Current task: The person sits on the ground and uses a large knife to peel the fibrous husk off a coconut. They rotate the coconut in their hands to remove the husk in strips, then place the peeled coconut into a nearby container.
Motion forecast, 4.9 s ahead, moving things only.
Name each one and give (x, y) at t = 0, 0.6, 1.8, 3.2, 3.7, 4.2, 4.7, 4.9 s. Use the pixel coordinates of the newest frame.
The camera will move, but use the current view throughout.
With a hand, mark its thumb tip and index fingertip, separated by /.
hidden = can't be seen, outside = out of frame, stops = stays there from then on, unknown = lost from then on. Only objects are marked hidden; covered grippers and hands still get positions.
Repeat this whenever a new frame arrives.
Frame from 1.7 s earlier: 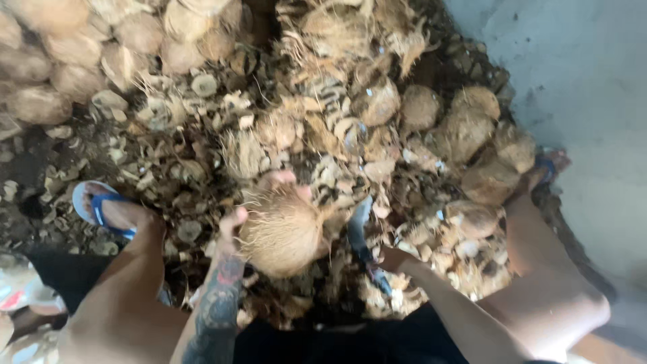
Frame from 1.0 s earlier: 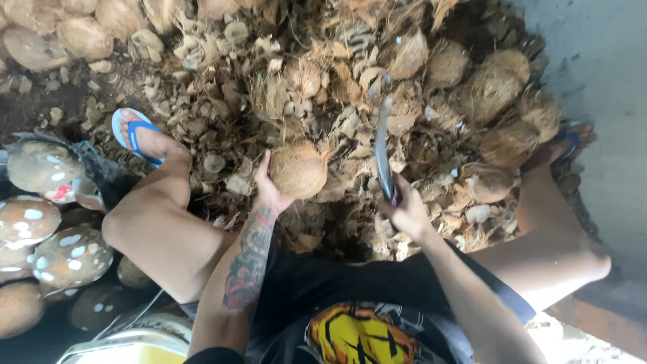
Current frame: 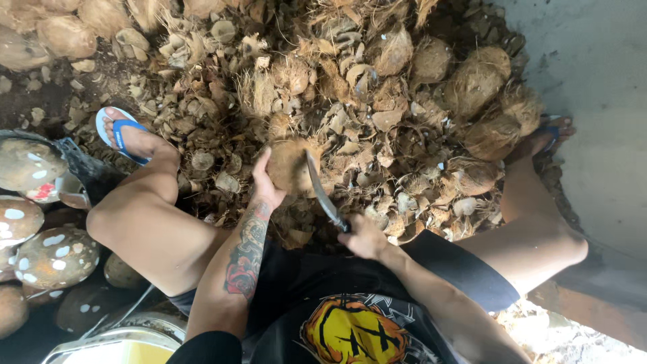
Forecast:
large curved knife: (321, 194) (344, 200) (328, 199) (448, 269) (470, 262) (428, 183) (375, 168) (324, 194)
left hand: (265, 150)/(281, 151) (263, 145)/(278, 143) (265, 141)/(281, 145) (256, 147)/(278, 145) (258, 151)/(276, 148) (253, 144)/(268, 142) (254, 145)/(274, 143) (259, 147)/(282, 147)
right hand: (340, 240)/(349, 246) (344, 235)/(348, 246) (338, 246)/(349, 256) (353, 229)/(356, 229) (351, 235)/(351, 237) (352, 223)/(357, 229) (354, 228)/(356, 227) (345, 219)/(349, 224)

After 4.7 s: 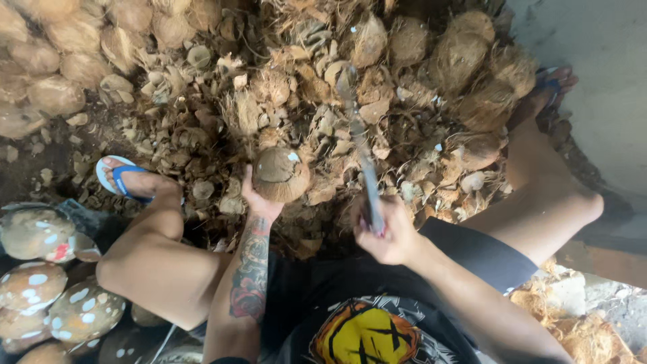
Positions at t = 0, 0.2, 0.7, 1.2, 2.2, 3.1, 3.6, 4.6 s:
large curved knife: (366, 167) (324, 200) (401, 257) (495, 264) (364, 158) (381, 113) (346, 195) (327, 188)
left hand: (248, 165)/(267, 158) (253, 166)/(276, 160) (259, 168)/(281, 167) (258, 167)/(273, 164) (257, 165)/(268, 159) (246, 167)/(266, 152) (247, 163)/(268, 156) (253, 164)/(278, 161)
right hand: (357, 231)/(358, 230) (349, 221)/(355, 224) (356, 218)/(361, 222) (358, 232)/(359, 234) (362, 224)/(365, 218) (343, 190)/(345, 193) (357, 234)/(368, 248) (359, 228)/(366, 228)

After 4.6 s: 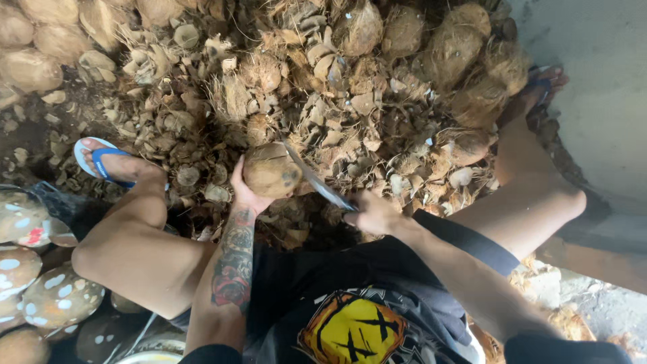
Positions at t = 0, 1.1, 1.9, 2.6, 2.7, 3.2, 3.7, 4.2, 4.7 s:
round brown coconut: (272, 170) (267, 170) (278, 171) (286, 178) (285, 177) (279, 177) (267, 155) (280, 170) (276, 164)
large curved knife: (317, 183) (317, 193) (338, 178) (373, 150) (471, 259) (412, 169) (342, 137) (344, 180) (354, 215)
left hand: (243, 155)/(269, 154) (235, 159)/(257, 153) (249, 159)/(266, 152) (259, 162)/(274, 160) (258, 164)/(275, 163) (250, 161)/(268, 158) (222, 156)/(252, 140) (253, 154)/(267, 149) (244, 152)/(259, 151)
right hand: (348, 225)/(355, 225) (339, 230)/(343, 223) (347, 223)/(356, 236) (348, 218)/(351, 226) (350, 223)/(348, 226) (350, 223)/(354, 231) (346, 205)/(351, 221) (351, 220)/(356, 235) (339, 217)/(343, 229)

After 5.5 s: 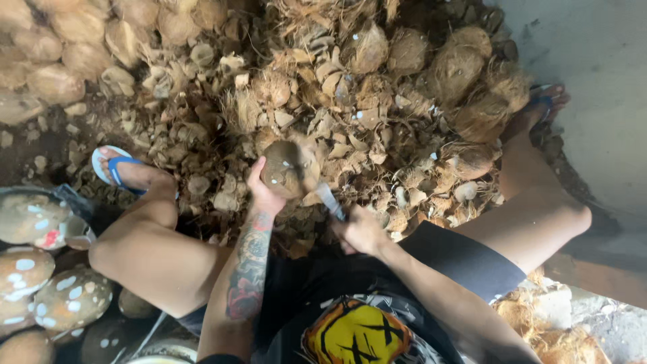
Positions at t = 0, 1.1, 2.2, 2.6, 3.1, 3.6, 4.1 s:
round brown coconut: (289, 169) (280, 172) (291, 186) (277, 178) (273, 164) (296, 193) (284, 175)
large curved knife: (326, 194) (332, 190) (380, 197) (355, 183) (340, 199) (378, 166) (326, 191)
left hand: (259, 161)/(279, 156) (249, 166)/(268, 157) (268, 172)/(276, 172) (243, 169)/(265, 160) (236, 162)/(258, 149) (268, 171)/(288, 168) (256, 165)/(274, 167)
right hand: (335, 233)/(341, 233) (332, 251)/(337, 253) (356, 233)/(361, 243) (356, 251)/(357, 250) (341, 234)/(350, 243) (354, 224)/(354, 232) (344, 233)/(344, 213)

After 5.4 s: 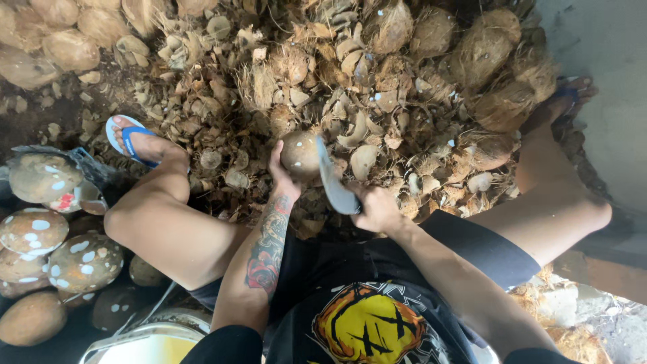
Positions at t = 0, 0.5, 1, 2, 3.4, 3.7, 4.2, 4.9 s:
round brown coconut: (302, 155) (302, 160) (308, 165) (69, 235) (81, 241) stops
large curved knife: (334, 180) (352, 146) (366, 149) hidden (377, 161) (377, 161) (382, 163) (365, 152)
oval fibrous coconut: (258, 88) (258, 88) (258, 88) (258, 88) (258, 88) (259, 83) (264, 102) (334, 150)
left hand: (279, 136)/(289, 148) (280, 141)/(288, 150) (285, 149)/(294, 153) outside/(40, 235) (236, 89)/(220, 85) (282, 98)/(256, 99) (257, 92)/(250, 96) (317, 123)/(316, 105)
right hand: (352, 212)/(350, 193) (352, 185)/(362, 172) (366, 176)/(373, 170) (78, 218)/(76, 195) (341, 43)/(337, 43) (396, 176)/(397, 175) (379, 195)/(387, 193) (359, 133)/(338, 154)

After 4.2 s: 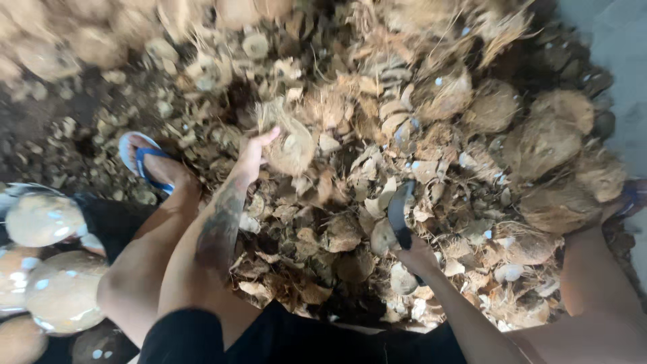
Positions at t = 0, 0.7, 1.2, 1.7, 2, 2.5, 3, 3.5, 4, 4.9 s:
large curved knife: (400, 220) (396, 253) (408, 277) outside (401, 297) (392, 271) (395, 233) (408, 342) stops
oval fibrous coconut: (288, 142) (356, 233) (339, 208) (318, 204) (327, 211) (313, 204) (329, 213) (333, 244) (326, 240) (343, 282)
left hand: (283, 129)/(274, 127) (344, 206)/(346, 175) (294, 199)/(326, 188) (286, 185)/(299, 180) (305, 191)/(305, 183) (276, 192)/(295, 183) (294, 187)/(310, 190) (338, 219)/(331, 193) (346, 238)/(353, 190) (331, 291)/(331, 229)
right hand: (391, 254)/(399, 250) (387, 220)/(359, 229) (366, 268)/(377, 262) (421, 347)/(427, 348) (376, 306)/(379, 320) (375, 285)/(375, 294) (381, 249)/(397, 238) (317, 255)/(328, 240) (433, 193)/(404, 245) (579, 186)/(645, 123)

